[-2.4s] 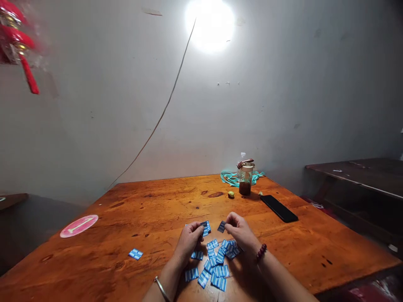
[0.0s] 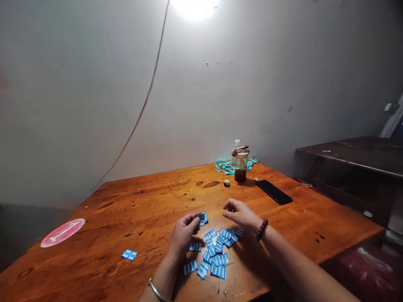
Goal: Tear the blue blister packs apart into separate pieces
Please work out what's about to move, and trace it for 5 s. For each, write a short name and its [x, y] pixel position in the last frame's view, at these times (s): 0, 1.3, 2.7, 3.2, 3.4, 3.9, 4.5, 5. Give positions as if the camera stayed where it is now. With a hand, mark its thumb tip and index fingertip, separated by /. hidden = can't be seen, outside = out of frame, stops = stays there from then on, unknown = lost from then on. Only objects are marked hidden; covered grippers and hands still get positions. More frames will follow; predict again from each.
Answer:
left hand: [201, 219]/[203, 221] [200, 220]/[200, 223] [196, 212]/[199, 216] [197, 212]/[198, 217] [195, 212]/[198, 216] [198, 213]/[203, 219] [197, 214]/[204, 216] [199, 217]/[203, 219]
right hand: [226, 217]/[224, 215] [202, 224]/[203, 219] [203, 212]/[205, 215] [200, 212]/[203, 214] [200, 212]/[202, 214] [201, 215]/[204, 216] [203, 215]/[205, 216] [201, 218]/[204, 219]

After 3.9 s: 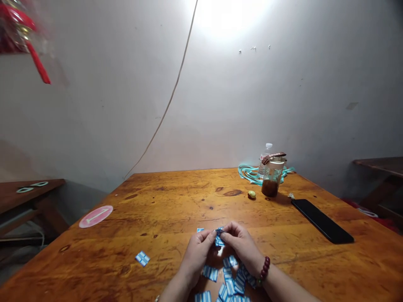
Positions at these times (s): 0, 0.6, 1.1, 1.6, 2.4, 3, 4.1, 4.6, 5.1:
small stack of blue blister pieces: [219, 234] [226, 247] [222, 251] [222, 245] [221, 241] [224, 240] [245, 235] stops
left hand: [218, 232]/[222, 239] [217, 234]/[224, 237] [218, 237]/[222, 239] [219, 237]/[219, 241] [221, 237]/[220, 239] [219, 238]/[214, 234] [214, 231]/[213, 227] [218, 236]/[218, 232] [224, 241]/[226, 232]
right hand: [220, 233]/[224, 236] [223, 236]/[225, 236] [220, 239]/[223, 239] [222, 243]/[221, 228] [222, 237]/[224, 239] [223, 233]/[225, 232] [248, 228]/[243, 229] [246, 223]/[241, 216] [225, 245]/[225, 234]

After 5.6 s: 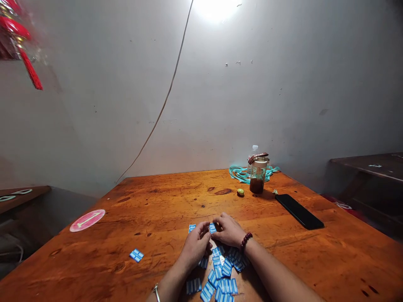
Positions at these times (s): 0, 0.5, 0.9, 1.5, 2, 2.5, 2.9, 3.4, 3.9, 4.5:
blue blister pack: hidden hidden hidden [219, 258] [218, 226] [207, 228] [214, 231] [214, 232] [199, 222] [204, 224]
left hand: [212, 230]/[211, 223] [194, 223]/[198, 221] [218, 255]/[223, 252] [220, 263]/[223, 258] [215, 234]/[219, 233] [212, 230]/[210, 236] [216, 235]/[213, 235] [215, 234]/[215, 233] [202, 223]/[201, 223] [207, 226]/[206, 226]
right hand: [214, 235]/[215, 228] [232, 206]/[229, 205] [243, 245]/[238, 241] [241, 260]/[241, 254] [220, 234]/[222, 236] [218, 233]/[220, 233] [216, 233]/[219, 234] [212, 236]/[219, 238] [227, 267]/[221, 254] [223, 238]/[224, 237]

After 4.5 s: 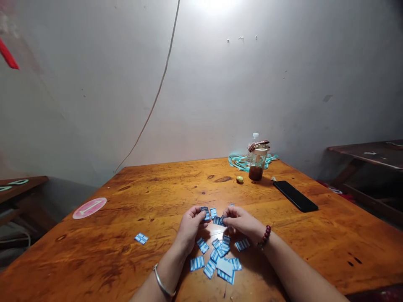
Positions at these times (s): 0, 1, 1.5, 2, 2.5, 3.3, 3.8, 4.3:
blue blister pack: [205, 210] [214, 216] [215, 213] [214, 212] [216, 215] [215, 218] [213, 214] [215, 213]
left hand: [208, 211]/[207, 211] [216, 216]/[214, 216] [215, 214]/[215, 213] [218, 216]/[218, 214] [215, 215]/[217, 212] [213, 212]/[216, 216] [215, 215]/[217, 216] [215, 215]/[216, 217]
right hand: [224, 222]/[225, 221] [218, 216]/[221, 219] [217, 214]/[223, 218] [216, 215]/[221, 219] [220, 217]/[219, 219] [218, 216]/[217, 218] [218, 214]/[215, 213] [219, 213]/[213, 209]

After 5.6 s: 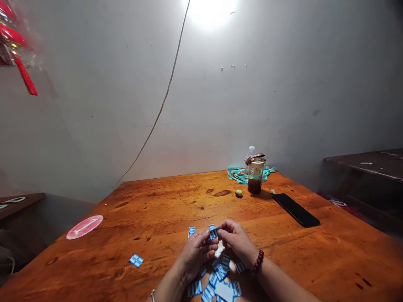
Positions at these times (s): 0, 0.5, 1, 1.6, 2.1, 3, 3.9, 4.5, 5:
blue blister pack: [213, 233] [215, 239] [185, 217] [206, 227] [188, 262] [190, 259] stops
pile of blue blister packs: [219, 279] [219, 279] [218, 283] [240, 275] stops
left hand: [210, 230]/[214, 234] [215, 239]/[216, 241] [185, 218]/[186, 216] [206, 228]/[206, 229] [179, 252]/[182, 248] [177, 256]/[183, 255] [232, 248]/[235, 247] [231, 250]/[233, 250] [228, 236]/[230, 241]
right hand: [218, 231]/[219, 232] [216, 235]/[217, 239] outside/[180, 284] [213, 225]/[211, 220] [196, 253]/[194, 256] [202, 243]/[196, 243] [250, 258]/[243, 249] [248, 261]/[246, 263] [234, 214]/[234, 218]

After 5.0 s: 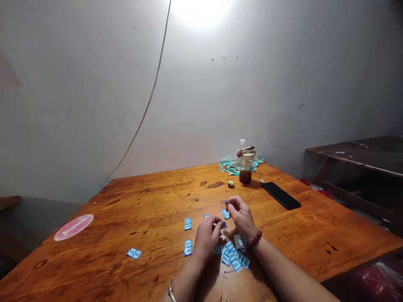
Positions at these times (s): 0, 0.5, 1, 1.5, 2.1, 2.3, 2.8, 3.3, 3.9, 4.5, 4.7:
blue blister pack: [224, 225] [218, 219] [211, 218] [212, 217] [218, 218] [219, 219] [219, 220] [218, 220] stops
left hand: [222, 222]/[224, 227] [217, 219]/[218, 219] [212, 215]/[210, 214] [214, 218]/[211, 213] [220, 223]/[217, 222] [219, 223]/[217, 224] [220, 222]/[220, 226] [219, 221]/[219, 222] [219, 221]/[217, 222] [216, 218]/[214, 220] [216, 218]/[215, 221]
right hand: [227, 203]/[227, 206] [222, 217]/[221, 219] [221, 224]/[217, 227] [222, 217]/[218, 219] [221, 217]/[224, 218] [220, 217]/[222, 219] [220, 218]/[223, 222] [243, 240]/[238, 232] [240, 232]/[238, 233] [222, 225]/[220, 228] [224, 228]/[222, 228]

